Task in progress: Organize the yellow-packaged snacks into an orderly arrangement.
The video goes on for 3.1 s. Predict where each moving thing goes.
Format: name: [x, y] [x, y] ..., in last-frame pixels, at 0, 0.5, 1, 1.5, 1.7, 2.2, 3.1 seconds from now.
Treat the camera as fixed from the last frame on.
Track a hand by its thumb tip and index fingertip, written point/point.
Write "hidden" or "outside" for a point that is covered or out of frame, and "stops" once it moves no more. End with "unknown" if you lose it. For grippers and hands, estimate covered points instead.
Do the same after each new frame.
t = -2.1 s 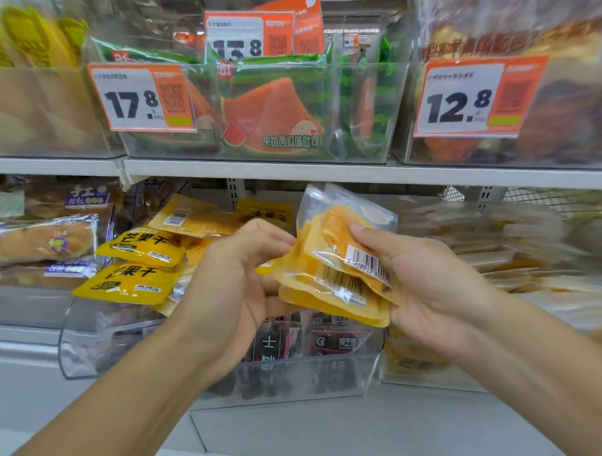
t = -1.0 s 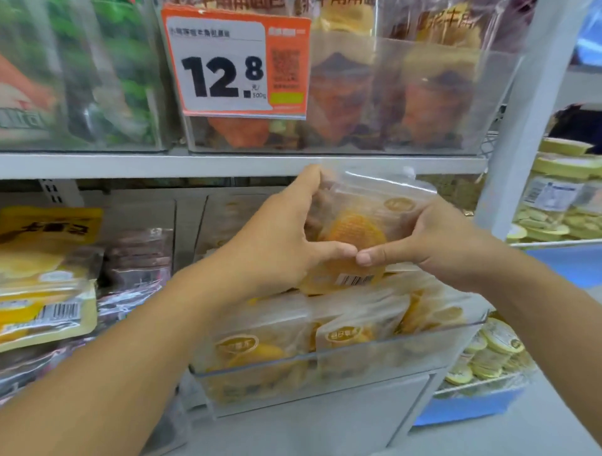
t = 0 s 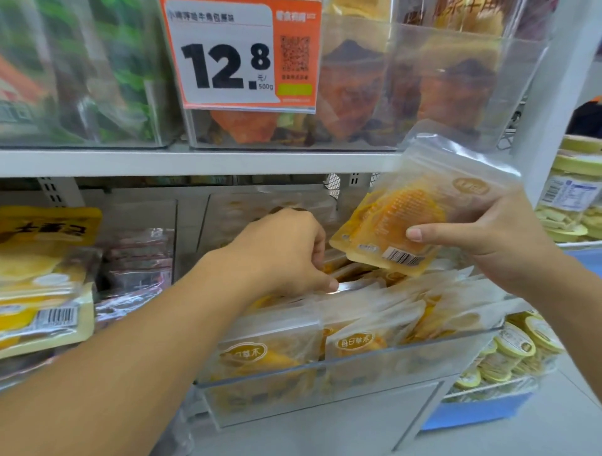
stack of clear dried mango packets: [421, 207] [438, 213] [367, 235] [326, 264] [326, 267] [324, 273] [323, 276]
left hand: [345, 284]/[316, 264] [330, 280]/[319, 265] [303, 229]/[304, 222] [294, 227]/[300, 227] [305, 238]/[292, 215] [295, 248]/[268, 206] [319, 285]/[312, 263]
right hand: [413, 238]/[410, 205] [435, 245]/[432, 199] [362, 262]/[360, 229] [310, 273]/[315, 241] [332, 266]/[331, 248] [327, 268]/[334, 274] [335, 283]/[326, 266]

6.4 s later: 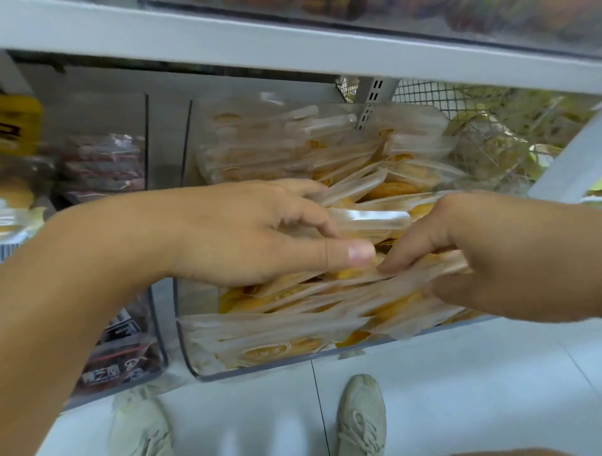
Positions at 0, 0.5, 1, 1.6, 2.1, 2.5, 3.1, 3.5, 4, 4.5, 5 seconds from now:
stack of clear dried mango packets: hidden hidden hidden [345, 219] [348, 222] [342, 223] [348, 232] [355, 230] [360, 236] stops

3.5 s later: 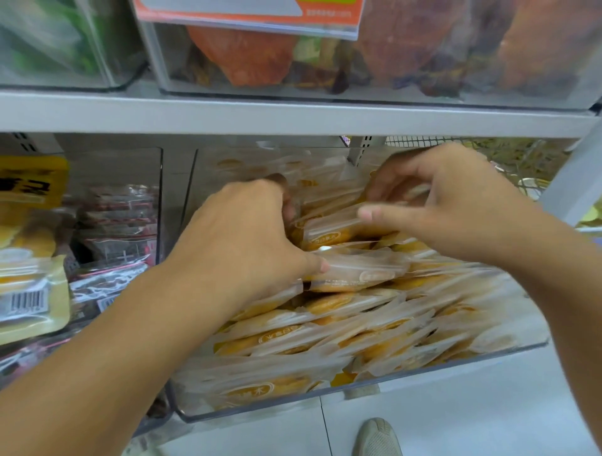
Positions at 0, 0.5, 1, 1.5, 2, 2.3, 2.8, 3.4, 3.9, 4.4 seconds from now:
stack of clear dried mango packets: [356, 267] [348, 280] stops
left hand: [338, 262]/[294, 222] [340, 256]/[276, 157] [343, 258]/[271, 160] [343, 260]/[274, 161] [341, 261]/[257, 163] [335, 263]/[250, 178] [342, 263]/[250, 170] [340, 259]/[273, 164] [341, 261]/[267, 166] [342, 262]/[264, 159]
right hand: [360, 209]/[362, 197] [302, 165]/[323, 169] [335, 152]/[332, 167] [321, 171]/[323, 172] [281, 157]/[287, 156] [279, 178]/[288, 177] [321, 163]/[326, 164] [321, 182]/[340, 187] [308, 221]/[310, 203] [292, 205]/[290, 212]

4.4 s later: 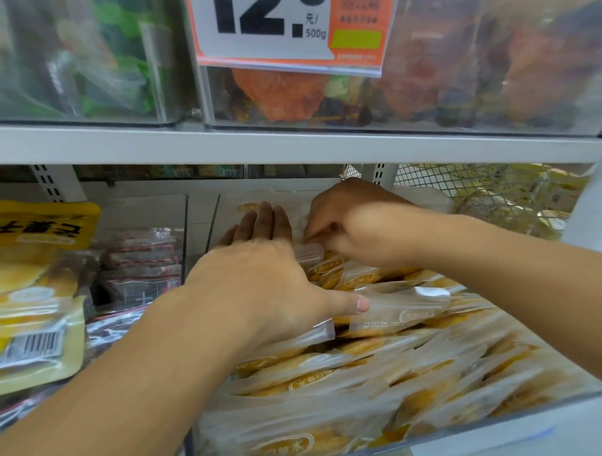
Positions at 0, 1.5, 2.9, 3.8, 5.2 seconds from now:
stack of clear dried mango packets: [393, 311] [393, 311] [393, 311] [393, 311] [349, 298]
left hand: [373, 295]/[285, 198] [332, 257]/[327, 225] [263, 250]/[326, 213] [366, 296]/[331, 276] [334, 267]/[310, 271]
right hand: [314, 241]/[311, 249] [354, 264]/[358, 236] [370, 246]/[351, 245] [366, 234]/[359, 237] [346, 301]/[339, 300]

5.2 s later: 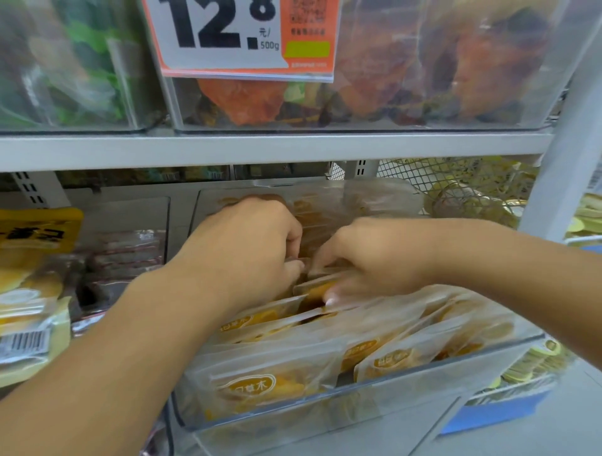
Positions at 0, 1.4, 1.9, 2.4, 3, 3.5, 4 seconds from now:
stack of clear dried mango packets: [322, 287] [364, 277] [359, 273] [359, 273] hidden hidden hidden
left hand: [310, 259]/[286, 264] [348, 287]/[329, 280] [327, 262]/[319, 267] [339, 260]/[333, 273] [223, 277]/[225, 283] outside outside
right hand: [322, 292]/[318, 291] [396, 275]/[388, 256] [383, 243]/[380, 236] [332, 243]/[334, 242] [180, 289]/[189, 283] outside [2, 334]/outside

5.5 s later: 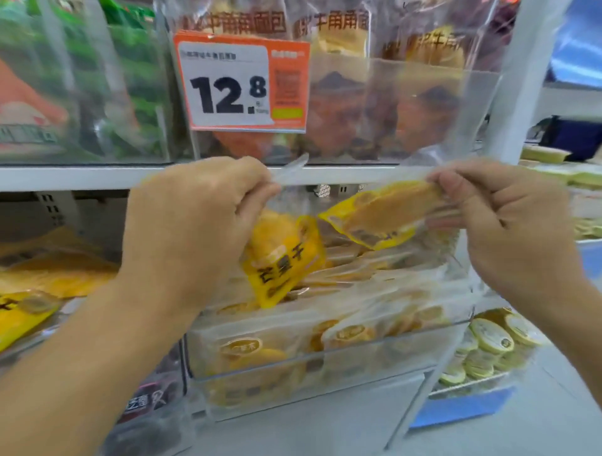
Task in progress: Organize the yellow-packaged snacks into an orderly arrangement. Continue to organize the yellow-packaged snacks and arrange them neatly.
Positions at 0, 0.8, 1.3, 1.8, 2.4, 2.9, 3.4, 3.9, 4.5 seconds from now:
clear mango packet with yellow label: [280, 243] [272, 261] [245, 268] [238, 290] [273, 275] [260, 284] [262, 284] [205, 299] hidden
clear mango packet with yellow label: [386, 209] [339, 271] hidden hidden [319, 277] [319, 280] [324, 275] hidden hidden
left hand: [272, 181]/[261, 182] [275, 250]/[262, 249] [244, 289]/[237, 280] [243, 297]/[231, 295] [307, 281]/[301, 240] [258, 274]/[270, 225] [265, 283]/[273, 233] [223, 264]/[231, 263] outside
right hand: [445, 173]/[427, 178] [328, 261]/[321, 260] [309, 273]/[275, 255] [254, 300]/[269, 303] [326, 294]/[320, 266] [330, 290]/[316, 264] [319, 246]/[310, 254] [214, 274]/[211, 275] outside

